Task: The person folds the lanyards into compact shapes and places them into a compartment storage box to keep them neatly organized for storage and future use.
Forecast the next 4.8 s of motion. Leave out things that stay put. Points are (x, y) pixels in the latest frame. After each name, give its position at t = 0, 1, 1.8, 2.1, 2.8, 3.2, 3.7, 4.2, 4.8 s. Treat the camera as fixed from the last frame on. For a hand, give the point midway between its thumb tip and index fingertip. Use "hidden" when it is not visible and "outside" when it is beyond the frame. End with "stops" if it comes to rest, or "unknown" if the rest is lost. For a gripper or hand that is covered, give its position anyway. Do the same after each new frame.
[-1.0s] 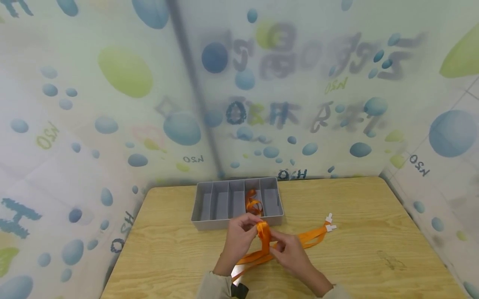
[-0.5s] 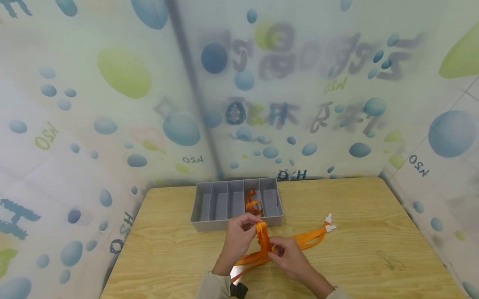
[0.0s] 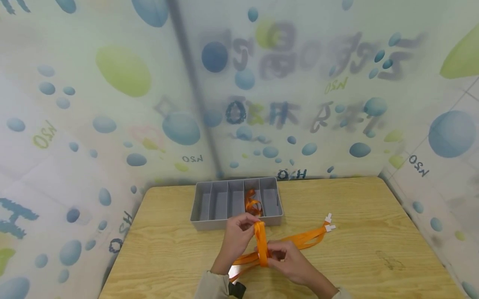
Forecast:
orange lanyard with white clip: (261, 243) (266, 246) (274, 238) (275, 236) (275, 236) (272, 233) (268, 232) (266, 228) (257, 206)
left hand: (257, 224) (264, 232) (268, 236) (268, 236) (268, 238) (268, 240) (268, 240) (264, 234) (255, 214)
right hand: (255, 257) (259, 253) (268, 240) (269, 239) (269, 237) (266, 237) (265, 242) (269, 235) (279, 214)

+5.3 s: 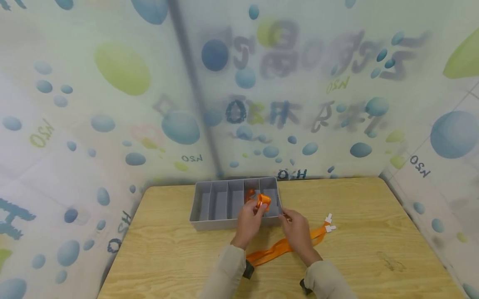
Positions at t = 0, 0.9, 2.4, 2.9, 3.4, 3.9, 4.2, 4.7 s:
orange lanyard with white clip: (263, 202) (272, 202) (271, 207) stops
left hand: (262, 207) (269, 208) (267, 216) (268, 239) (269, 251) (269, 255) stops
right hand: (276, 212) (277, 212) (282, 224) (277, 244) (276, 247) (276, 248) stops

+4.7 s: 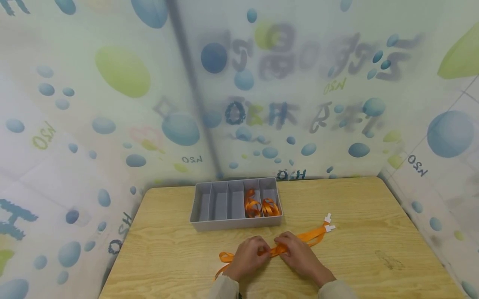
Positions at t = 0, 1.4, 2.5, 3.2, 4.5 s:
orange lanyard with white clip: (275, 250) (275, 245) (277, 241) (277, 238) (279, 237)
left hand: (267, 255) (272, 247) (272, 245) (271, 244) (276, 247)
right hand: (273, 248) (273, 241) (275, 238) (275, 231) (276, 226)

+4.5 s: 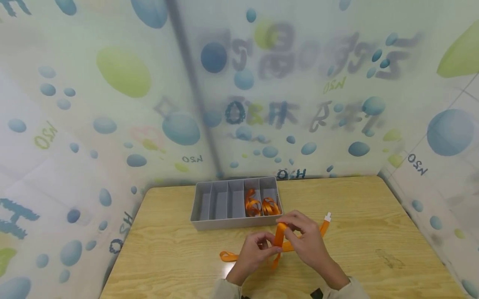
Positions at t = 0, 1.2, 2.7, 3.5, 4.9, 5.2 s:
orange lanyard with white clip: (279, 236) (280, 239) (268, 241) (266, 240) stops
left hand: (276, 246) (284, 249) (260, 225) (259, 220) (264, 224) (263, 224)
right hand: (275, 224) (273, 225) (272, 252) (268, 250) stops

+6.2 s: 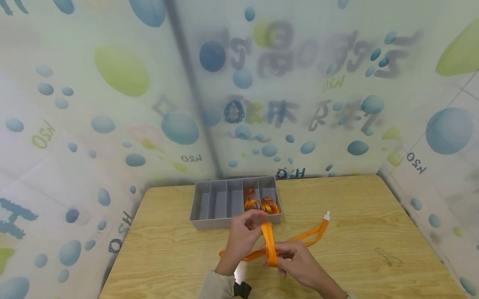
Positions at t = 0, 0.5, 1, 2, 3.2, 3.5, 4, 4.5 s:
orange lanyard with white clip: (269, 243) (274, 244) (280, 240) (282, 235) (276, 231) (275, 230) (272, 226) (256, 216)
left hand: (266, 221) (271, 228) (275, 231) (278, 232) (274, 239) (273, 237) (271, 233) (254, 221)
right hand: (262, 254) (265, 248) (270, 240) (276, 231) (270, 232) (269, 232) (270, 232) (271, 224)

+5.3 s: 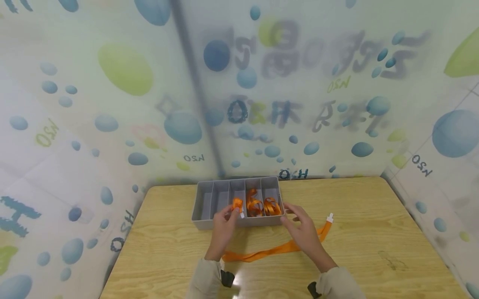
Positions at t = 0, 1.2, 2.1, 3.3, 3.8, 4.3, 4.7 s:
left hand: (235, 208) (235, 209) (234, 205) (253, 231) (258, 241) (260, 248) (260, 252)
right hand: (279, 209) (277, 209) (280, 209) (283, 231) (285, 241) (286, 245) (285, 247)

